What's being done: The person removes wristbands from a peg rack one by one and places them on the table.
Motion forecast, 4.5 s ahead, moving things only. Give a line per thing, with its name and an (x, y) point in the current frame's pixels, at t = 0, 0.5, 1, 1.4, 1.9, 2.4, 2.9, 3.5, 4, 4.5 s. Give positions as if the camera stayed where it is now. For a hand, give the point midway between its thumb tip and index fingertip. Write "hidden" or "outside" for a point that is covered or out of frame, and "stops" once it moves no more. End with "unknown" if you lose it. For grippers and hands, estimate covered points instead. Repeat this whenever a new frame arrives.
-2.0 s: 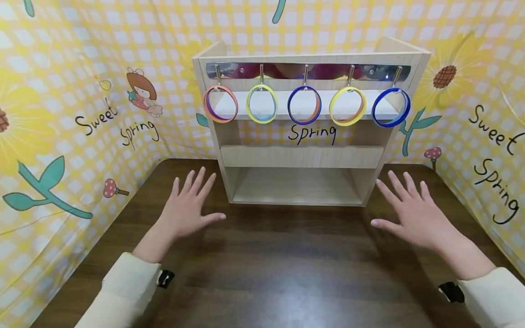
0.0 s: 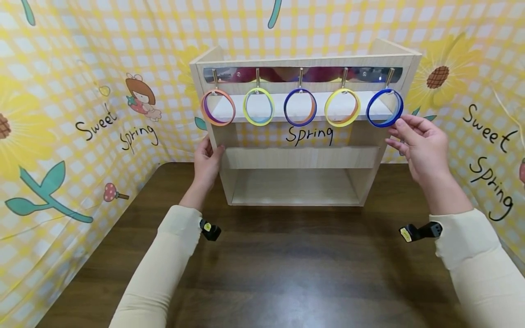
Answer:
dark blue wristband: (385, 108) (384, 108) (386, 109) (389, 108) (392, 102) (362, 124) (314, 168) (276, 203) (256, 220) (248, 226)
right hand: (385, 120) (381, 118) (385, 118) (392, 115) (396, 109) (367, 127) (320, 166) (279, 200) (258, 216) (249, 220)

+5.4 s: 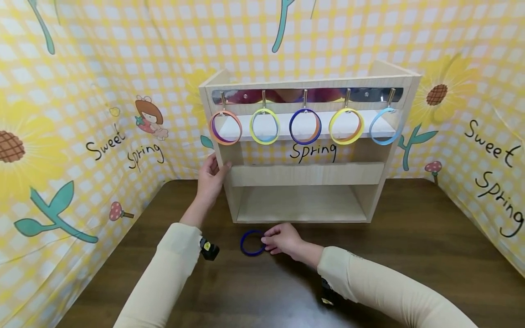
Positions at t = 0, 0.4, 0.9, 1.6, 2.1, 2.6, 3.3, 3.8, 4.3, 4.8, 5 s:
light blue wristband: (386, 127) (386, 127) (386, 127) (386, 127) (386, 127) (386, 127) (386, 127) (386, 127) (385, 127) (393, 122) (396, 119)
right hand: (254, 237) (254, 238) (255, 239) (266, 226) (296, 198) (339, 169) (383, 142) (381, 137) (381, 137) (393, 129) (397, 128)

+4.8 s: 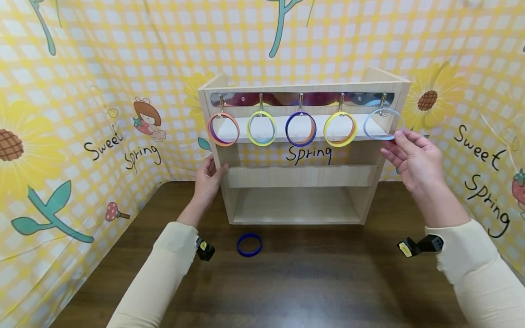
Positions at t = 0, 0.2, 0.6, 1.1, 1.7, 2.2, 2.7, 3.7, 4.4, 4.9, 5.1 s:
light blue wristband: (385, 125) (387, 123) (371, 139) (326, 182) (295, 220) (286, 233) (281, 242) stops
right hand: (384, 132) (388, 131) (373, 147) (330, 184) (298, 218) (288, 231) (283, 238) (280, 238) (280, 238) (283, 234) (288, 226)

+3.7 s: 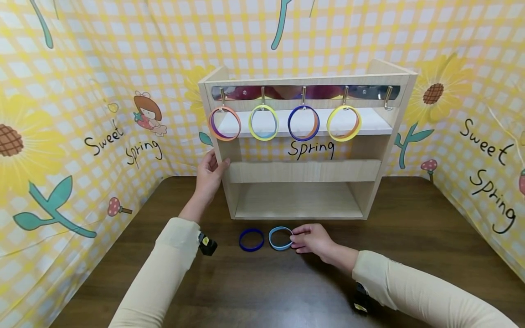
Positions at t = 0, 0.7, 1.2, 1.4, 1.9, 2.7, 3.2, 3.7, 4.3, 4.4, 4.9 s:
right hand: (282, 234) (282, 234) (285, 229) (290, 222) (305, 194) (339, 146) (343, 133) (343, 132) (345, 130) stops

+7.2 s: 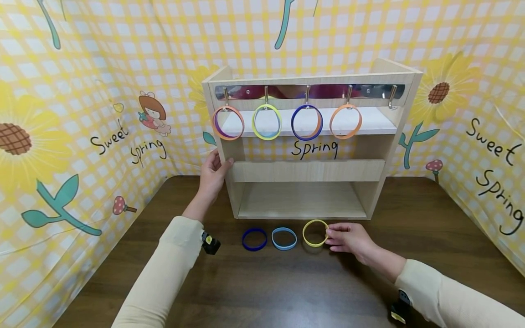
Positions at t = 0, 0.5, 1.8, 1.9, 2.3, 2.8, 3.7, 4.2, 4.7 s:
right hand: (316, 229) (316, 232) (315, 234) (315, 234) (316, 233) (327, 204) (347, 143) (346, 131) (342, 128)

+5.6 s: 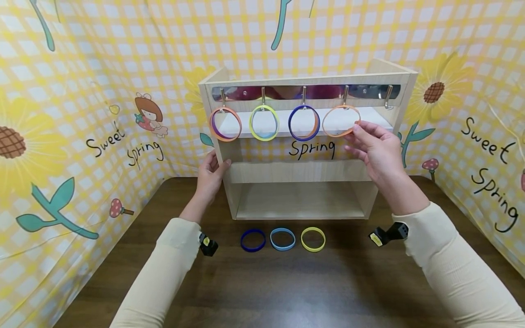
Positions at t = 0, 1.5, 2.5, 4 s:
orange wristband: (341, 121) (338, 186) (340, 230) (342, 239)
right hand: (343, 124) (342, 183) (337, 226) (341, 237)

